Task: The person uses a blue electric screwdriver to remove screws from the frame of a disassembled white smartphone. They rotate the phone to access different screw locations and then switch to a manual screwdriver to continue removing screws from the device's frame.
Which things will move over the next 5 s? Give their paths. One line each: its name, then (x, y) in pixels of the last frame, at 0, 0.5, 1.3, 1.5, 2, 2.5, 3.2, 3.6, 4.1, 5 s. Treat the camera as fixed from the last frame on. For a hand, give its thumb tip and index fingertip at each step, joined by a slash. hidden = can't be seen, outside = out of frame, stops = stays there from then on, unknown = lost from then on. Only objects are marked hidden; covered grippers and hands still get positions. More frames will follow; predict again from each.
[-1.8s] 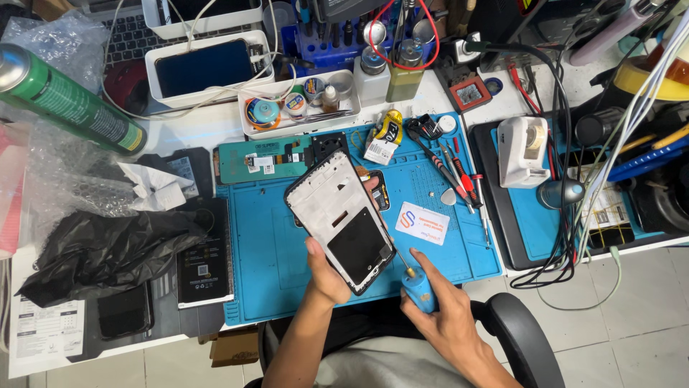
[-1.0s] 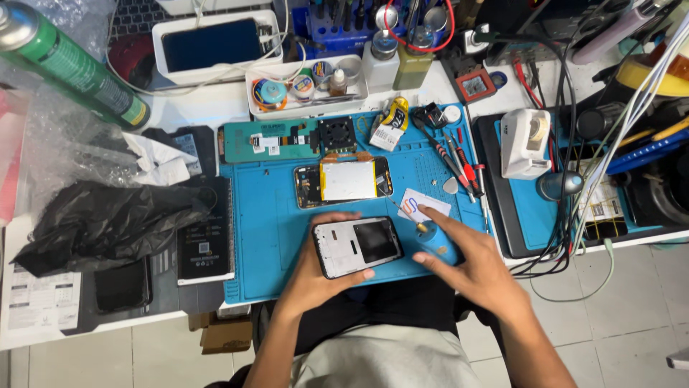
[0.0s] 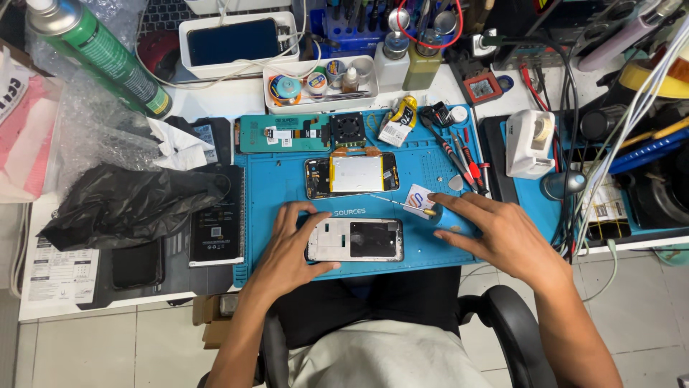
blue electric screwdriver: (453, 221) (456, 222) (450, 201) (443, 203) (429, 214) (431, 215) (430, 207) (436, 207) (443, 201) (472, 189)
left hand: (336, 271)/(326, 214) (366, 226)/(364, 219) (340, 221)/(331, 215) (346, 219)/(340, 197) (364, 225)/(361, 219) (366, 227)/(364, 221) (355, 217)/(354, 212) (371, 212)/(368, 206) (371, 196)/(382, 184) (353, 151)/(349, 153)
right hand: (438, 236)/(434, 196) (443, 241)/(430, 202) (443, 219)/(434, 177) (433, 222)/(423, 182) (426, 228)/(411, 193) (440, 231)/(414, 194) (441, 217)/(413, 188) (456, 214)/(420, 186) (454, 218)/(429, 178) (465, 207)/(457, 163)

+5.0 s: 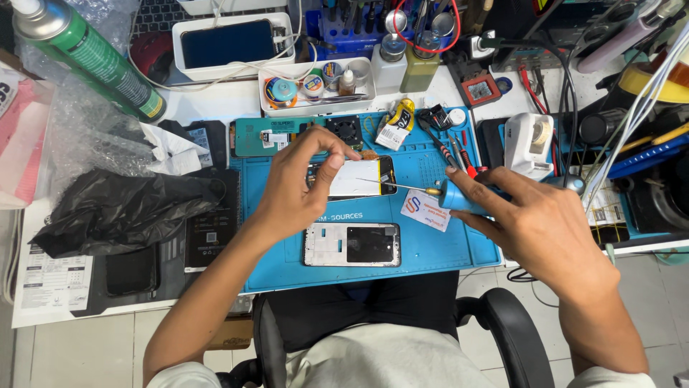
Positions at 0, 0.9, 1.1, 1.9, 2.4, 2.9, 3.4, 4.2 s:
white smartphone frame: (351, 245) (351, 245) (351, 245) (351, 238) (339, 226) (342, 216) (342, 222) (356, 242)
blue electric screwdriver: (468, 198) (487, 183) (517, 151) (505, 98) (613, 46) (543, 82) (533, 87) (530, 84)
left hand: (347, 160)/(343, 162) (338, 184)/(336, 180) (330, 253)/(329, 203) (335, 269)/(325, 199) (335, 253)/(313, 182) (326, 236)/(302, 176) (327, 240)/(298, 182) (341, 256)/(313, 194)
right hand: (461, 216)/(452, 171) (472, 197)/(483, 160) (504, 153)/(532, 132) (506, 117)/(490, 77) (616, 55)/(668, 13) (549, 87)/(578, 56) (535, 95)/(568, 69) (560, 56)/(581, 49)

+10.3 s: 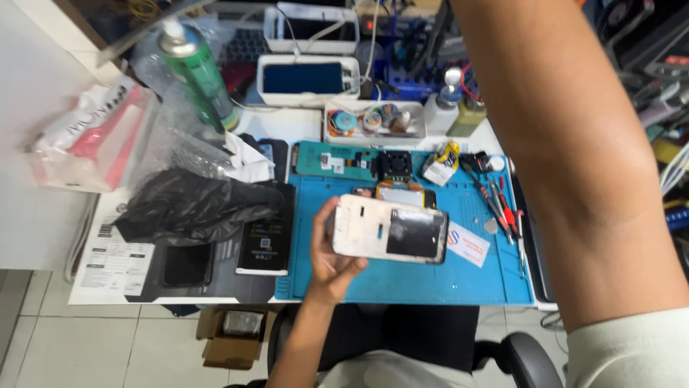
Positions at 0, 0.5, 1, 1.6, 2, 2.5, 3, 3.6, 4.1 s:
white smartphone frame: (390, 230) (384, 246) (398, 261) (413, 279) (399, 249) (394, 245) (390, 238) (395, 232) (390, 227)
red-handled manual screwdriver: (507, 212) (507, 212) (507, 212) (507, 212) (492, 211) (492, 156) hidden hidden (472, 146)
left hand: (367, 258)/(338, 196) (338, 254)/(338, 178) (348, 250)/(389, 207) (402, 277)/(440, 251) (359, 221)/(421, 208) (359, 216)/(414, 205) (354, 211)/(408, 198) (357, 207)/(412, 193) (349, 202)/(408, 186)

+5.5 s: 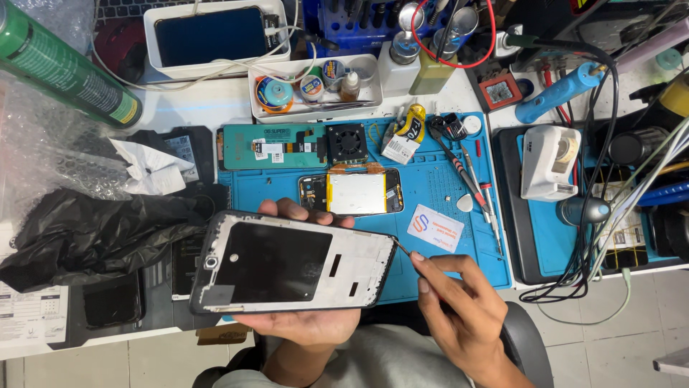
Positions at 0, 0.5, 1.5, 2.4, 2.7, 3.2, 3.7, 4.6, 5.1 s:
white smartphone frame: (295, 264) (328, 247) (348, 256) (385, 260) (369, 255) (369, 258) (381, 275) (386, 286) (390, 281)
red-handled manual screwdriver: (428, 274) (423, 267) (436, 276) (432, 250) (440, 208) (454, 199) (438, 215) (471, 248) (458, 276)
left hand: (227, 318)/(270, 207) (260, 276)/(309, 193) (286, 285)/(346, 205) (335, 265)/(392, 227) (319, 236)/(383, 210) (319, 222)/(393, 209) (336, 236)/(393, 201) (351, 238)/(414, 229) (350, 231)/(408, 212)
right hand: (423, 277)/(420, 253) (425, 275)/(420, 251) (432, 282)/(429, 258) (426, 244)/(424, 216) (438, 222)/(428, 194) (458, 221)/(443, 188) (436, 237)/(423, 205) (435, 268)/(411, 239) (439, 292)/(404, 256)

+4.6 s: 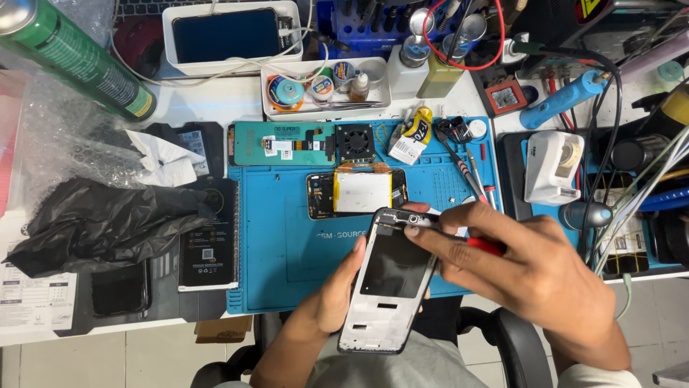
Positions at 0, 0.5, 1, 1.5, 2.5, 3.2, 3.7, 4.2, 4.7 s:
white smartphone frame: (390, 281) (394, 276) (388, 293) (343, 230) (310, 210) (312, 214) (278, 241) (270, 284) (299, 308)
red-handled manual screwdriver: (474, 244) (460, 272) (449, 209) (431, 190) (437, 85) (446, 177) (455, 271) (422, 271) (422, 289)
left hand: (357, 233)/(417, 227) (356, 226)/(412, 210) (354, 215)/(419, 268) (240, 261)/(305, 174) (223, 221)/(275, 163) (236, 206)/(311, 159) (182, 277)/(264, 193) (176, 346)/(254, 240) (267, 361)/(253, 319)
right hand: (439, 262)/(416, 233) (441, 286)/(409, 250) (426, 230)/(422, 199) (412, 189)/(416, 183) (434, 94)/(425, 63) (443, 86)/(436, 59) (436, 252)/(440, 235) (423, 273)/(421, 256) (411, 280)/(416, 256)

